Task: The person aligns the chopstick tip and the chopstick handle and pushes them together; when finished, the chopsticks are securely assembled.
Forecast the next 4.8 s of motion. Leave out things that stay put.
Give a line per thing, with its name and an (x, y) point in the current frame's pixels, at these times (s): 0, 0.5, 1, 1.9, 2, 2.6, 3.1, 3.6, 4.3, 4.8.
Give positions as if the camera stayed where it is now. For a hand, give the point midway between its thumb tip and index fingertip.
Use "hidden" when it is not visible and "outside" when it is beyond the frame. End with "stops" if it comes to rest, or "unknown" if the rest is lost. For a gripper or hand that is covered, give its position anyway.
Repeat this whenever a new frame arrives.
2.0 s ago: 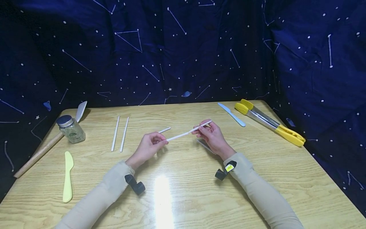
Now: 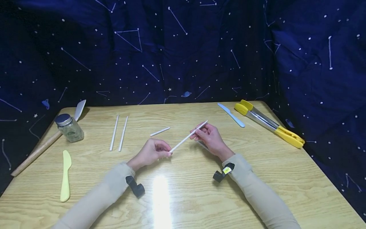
white chopstick handle: (180, 144) (184, 152) (177, 159) (163, 155) (160, 153) (138, 141) (127, 141) (127, 140) (135, 138) (135, 138)
white chopstick tip: (199, 128) (196, 129) (185, 132) (171, 128) (167, 128) (140, 120) (128, 123) (127, 124) (134, 122) (134, 122)
left hand: (175, 152) (182, 159) (182, 151) (170, 145) (166, 143) (142, 133) (131, 133) (130, 133) (130, 132) (136, 133)
right hand: (199, 130) (197, 131) (186, 135) (186, 136) (188, 135) (204, 133) (207, 140) (207, 141) (208, 142) (207, 146)

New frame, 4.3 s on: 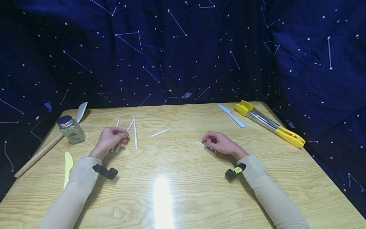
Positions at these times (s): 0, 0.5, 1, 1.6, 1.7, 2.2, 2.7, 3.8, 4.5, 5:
white chopstick handle: (161, 132) (161, 132) (161, 132) (161, 133) (161, 133) (161, 134) (163, 133) (169, 135) (170, 136) (172, 136)
white chopstick tip: (206, 148) (205, 147) (205, 147) (205, 148) (205, 147) (205, 147) (204, 143) (198, 122) (192, 125) (192, 125)
left hand: (131, 133) (137, 134) (146, 133) (159, 134) (161, 135) (160, 136) (162, 136) (166, 140) stops
right hand: (208, 142) (207, 147) (208, 147) (208, 147) (209, 147) (209, 147) (207, 144) (201, 121) (196, 124) (196, 126)

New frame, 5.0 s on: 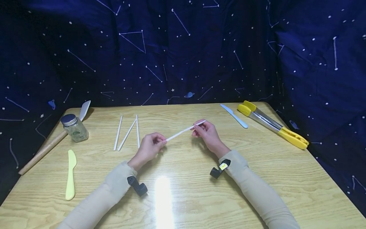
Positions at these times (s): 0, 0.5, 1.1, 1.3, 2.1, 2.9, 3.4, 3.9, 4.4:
white chopstick handle: (174, 136) (176, 137) (178, 138) (179, 139) (179, 152) (165, 143) (148, 136) (143, 137) (145, 139)
white chopstick tip: (195, 125) (196, 126) (197, 126) (198, 126) (193, 130) (171, 122) (151, 118) (144, 122) (144, 122)
left hand: (170, 142) (172, 144) (173, 145) (175, 145) (182, 151) (170, 141) (152, 133) (148, 134) (145, 134)
right hand: (198, 126) (198, 127) (199, 127) (200, 127) (195, 131) (196, 133) (197, 133) stops

